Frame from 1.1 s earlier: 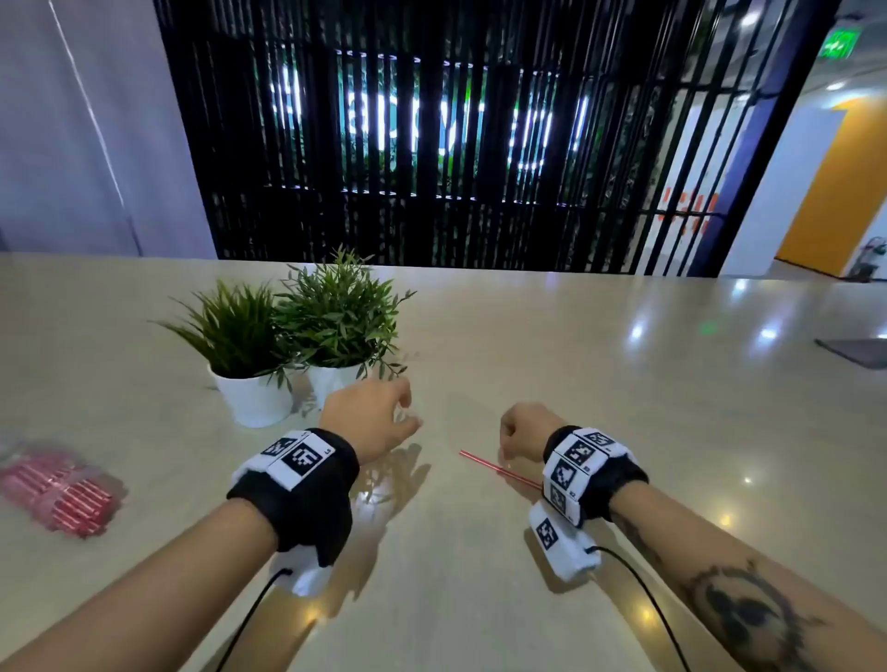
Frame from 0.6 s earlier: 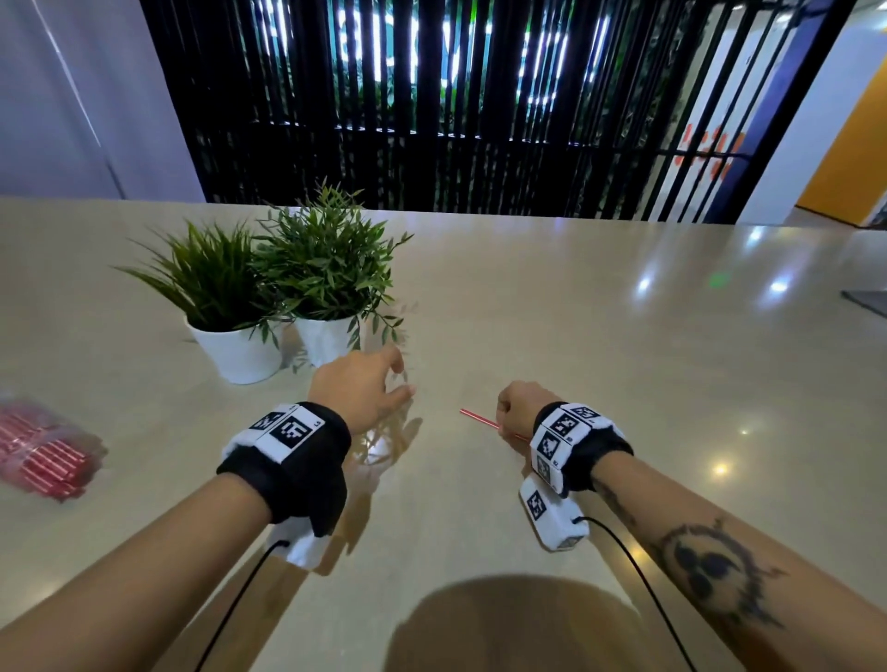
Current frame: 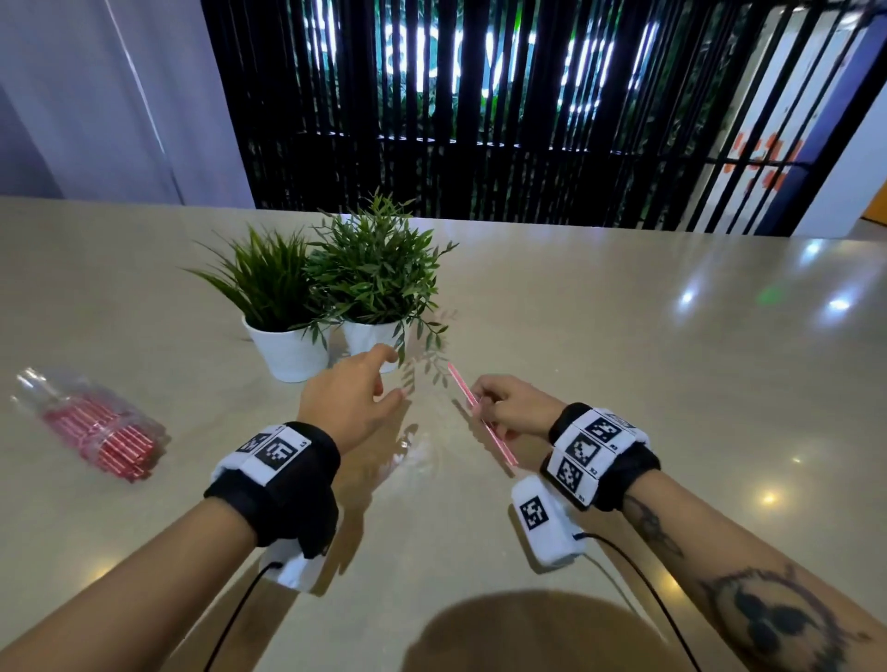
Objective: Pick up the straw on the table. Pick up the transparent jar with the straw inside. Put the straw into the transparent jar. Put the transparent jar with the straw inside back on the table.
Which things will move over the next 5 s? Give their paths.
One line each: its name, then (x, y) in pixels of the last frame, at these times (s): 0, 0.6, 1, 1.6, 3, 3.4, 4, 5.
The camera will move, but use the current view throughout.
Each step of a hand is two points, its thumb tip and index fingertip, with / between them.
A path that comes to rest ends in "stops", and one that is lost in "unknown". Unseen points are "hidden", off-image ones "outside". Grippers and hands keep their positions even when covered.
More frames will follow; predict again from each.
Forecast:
red and white striped straw: (482, 414) (289, 404) (252, 419) (283, 350) hidden hidden hidden hidden
transparent jar of red straws: (91, 427) (91, 427) (102, 434) (184, 418) (351, 377) (367, 380) (428, 431) (495, 332)
left hand: (406, 380)/(398, 353) (64, 421)/(111, 372) (85, 442)/(125, 376) (205, 448)/(175, 399) (408, 364)/(330, 348) (412, 364)/(350, 345) (487, 426)/(432, 357) (458, 358)/(468, 296)
right hand: (480, 410)/(471, 411) (280, 397)/(276, 392) (240, 414)/(238, 412) (278, 344)/(275, 344) (414, 196)/(411, 201) (374, 354)/(400, 312) (439, 352)/(459, 288) (500, 349)/(495, 305)

